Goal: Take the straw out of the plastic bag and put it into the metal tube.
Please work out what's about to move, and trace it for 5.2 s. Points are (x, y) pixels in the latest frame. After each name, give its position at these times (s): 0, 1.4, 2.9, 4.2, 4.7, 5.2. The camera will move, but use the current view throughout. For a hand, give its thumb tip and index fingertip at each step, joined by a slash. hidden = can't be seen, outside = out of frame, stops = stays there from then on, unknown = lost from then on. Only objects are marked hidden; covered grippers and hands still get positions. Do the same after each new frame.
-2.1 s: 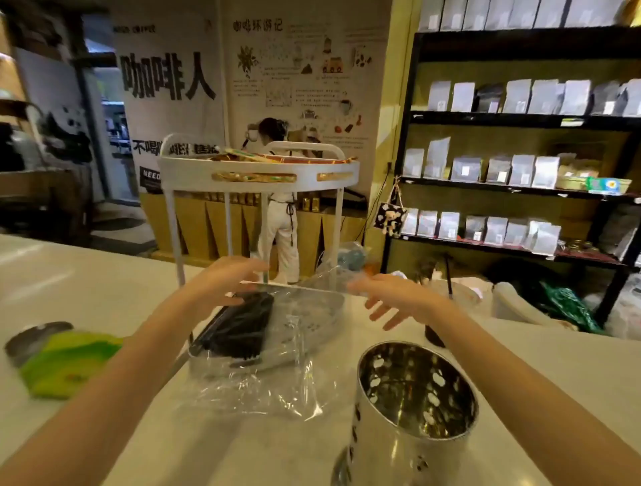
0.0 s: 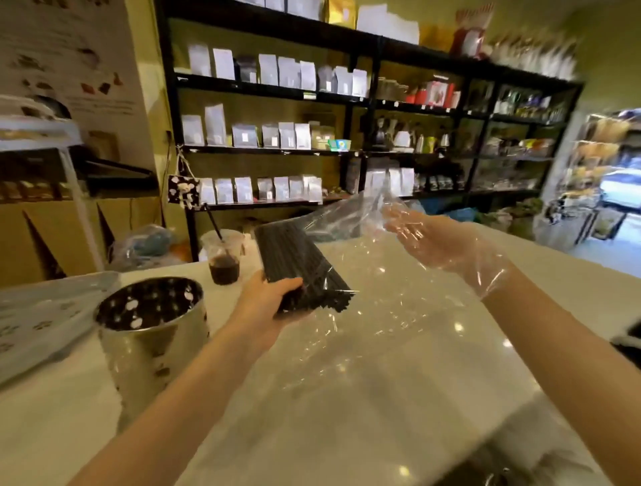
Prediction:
clear plastic bag: (371, 281) (341, 368) (338, 374) (346, 378) (351, 385) (360, 402)
bundle of black straws: (301, 266) (277, 348) (293, 352) stops
left hand: (303, 282)/(293, 267) (293, 385)/(290, 348) (305, 419)/(308, 362) (410, 387)/(414, 371) (414, 406)/(420, 370) (385, 395)/(382, 372)
right hand: (390, 226)/(377, 225) (308, 387)/(299, 353) (322, 432)/(316, 430) (420, 423)/(410, 416) (450, 485)/(436, 462) (417, 379)/(406, 369)

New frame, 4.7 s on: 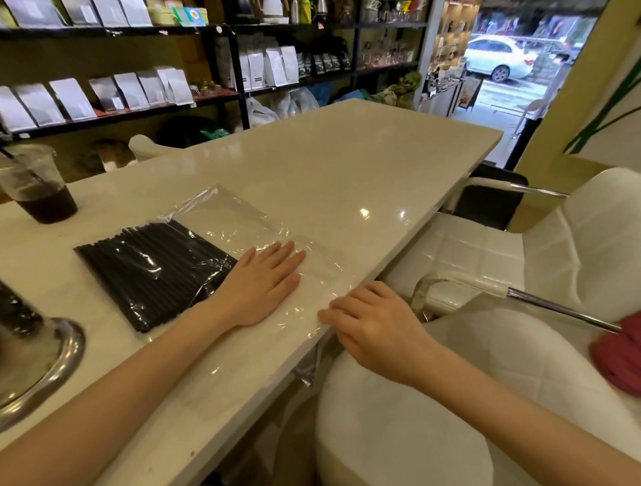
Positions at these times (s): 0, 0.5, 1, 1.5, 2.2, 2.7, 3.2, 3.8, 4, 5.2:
clear plastic bag: (230, 281) (238, 291) (230, 298) (227, 254) (87, 92) outside outside outside outside outside
bundle of black straws: (155, 271) (155, 271) (162, 269) (166, 250) (23, 147) outside outside outside outside outside
left hand: (298, 278)/(306, 246) (260, 277)/(262, 259) (132, 297)/(130, 285) (121, 266)/(120, 278) outside/(72, 133) outside outside outside outside unknown
right hand: (335, 328)/(324, 316) (297, 253)/(288, 248) (249, 216)/(265, 215) (203, 148)/(204, 156) outside outside outside outside outside outside

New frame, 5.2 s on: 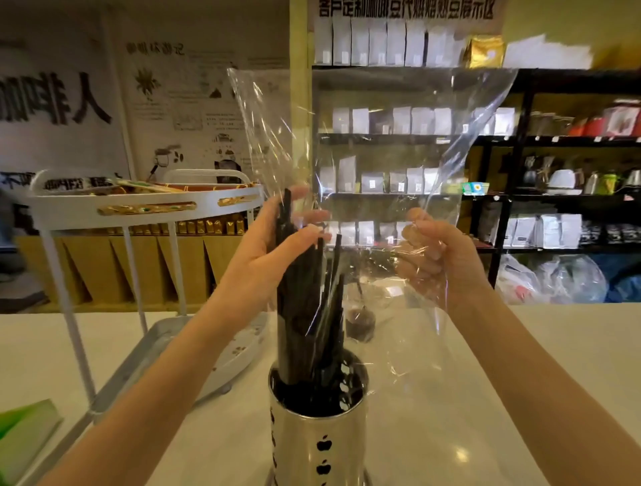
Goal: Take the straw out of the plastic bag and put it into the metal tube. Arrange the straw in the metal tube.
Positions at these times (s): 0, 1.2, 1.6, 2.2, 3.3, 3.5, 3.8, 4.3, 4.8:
clear plastic bag: (366, 215) (361, 186) (362, 169) (461, 77) outside outside outside (461, 477) (461, 477)
bundle of black straws: (309, 321) (322, 360) stops
left hand: (319, 225)/(318, 184) (284, 198)/(314, 193) (281, 179)/(314, 181) (360, 90)/(379, 107) (420, 442)/(407, 412) (410, 440)/(405, 412) (406, 440)/(397, 413) (464, 379)/(471, 347) (338, 359)/(320, 304)
right hand: (412, 226)/(418, 223) (403, 198)/(381, 197) (412, 179)/(389, 171) (489, 109)/(479, 116) (522, 414)/(548, 401) (526, 423)/(552, 410) (528, 418)/(547, 408) (426, 315)/(416, 324) (325, 370)/(318, 325)

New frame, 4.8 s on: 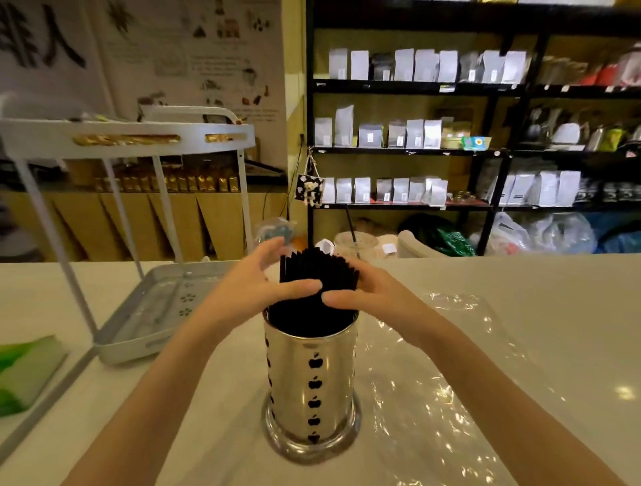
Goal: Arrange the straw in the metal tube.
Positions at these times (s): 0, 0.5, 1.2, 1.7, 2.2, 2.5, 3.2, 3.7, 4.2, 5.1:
bundle of black straws: (316, 293) (310, 301) (311, 311) (312, 306) (310, 314) stops
single black straw: hidden hidden hidden hidden (361, 233) (379, 156) (254, 232) (306, 271) hidden hidden
single black straw: hidden hidden hidden hidden hidden hidden hidden hidden (355, 287) (248, 221)
left hand: (330, 288)/(313, 241) (316, 287)/(331, 278) (339, 339)/(334, 254) (348, 327)/(358, 270) (337, 262)/(359, 264) (323, 246)/(329, 207) (201, 163)/(189, 150) (318, 251)/(319, 231) (327, 263)/(333, 286) (185, 167)/(168, 131)
right hand: (317, 299)/(311, 260) (309, 296)/(292, 282) (339, 318)/(320, 280) (346, 300)/(330, 278) (377, 163)/(368, 146) (453, 59)/(464, 33) (338, 286)/(330, 275) (365, 305)/(344, 287) (358, 286)/(346, 274) (337, 273)/(331, 272)

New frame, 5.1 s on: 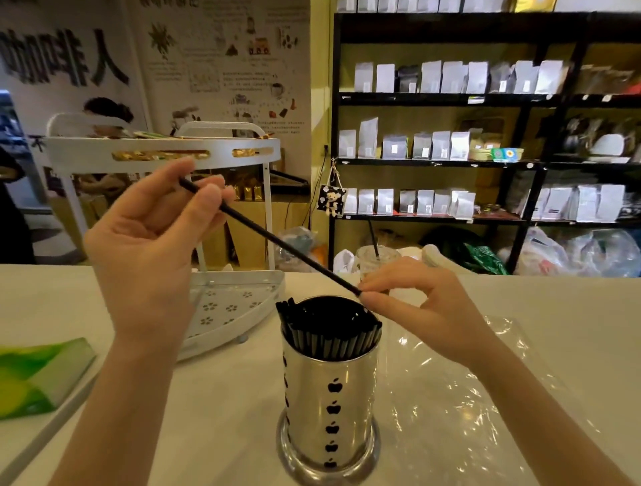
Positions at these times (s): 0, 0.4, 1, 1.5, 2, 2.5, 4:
single black straw: (272, 238) (311, 289) hidden hidden hidden hidden hidden
single black straw: hidden hidden hidden (357, 263) (327, 188) (278, 252) hidden
left hand: (214, 187)/(199, 151) (310, 249)/(323, 223) (330, 282)/(349, 312) (334, 328)/(360, 285) (252, 212)/(253, 187) (235, 200)/(229, 157) (536, 433)/(558, 416)
right hand: (360, 293)/(353, 291) (351, 328)/(341, 285) (323, 339)/(323, 319) (393, 191)/(371, 184) (467, 166)/(448, 167) (352, 306)/(342, 307) (570, 382)/(553, 370)

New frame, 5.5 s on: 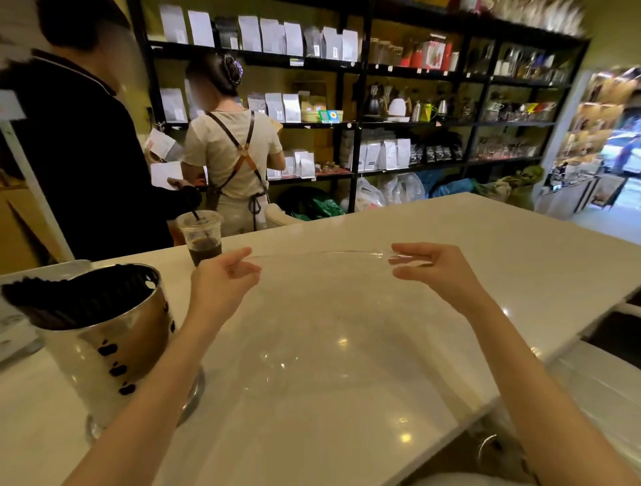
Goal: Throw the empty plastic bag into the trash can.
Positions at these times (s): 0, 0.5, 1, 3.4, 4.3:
clear plastic bag: (325, 296) (324, 251) (309, 227) outside outside
left hand: (259, 270)/(249, 247) (284, 243)/(282, 235) (299, 258)/(295, 235) outside outside
right hand: (392, 272)/(389, 247) (358, 266)/(355, 245) (375, 232)/(371, 229) outside outside

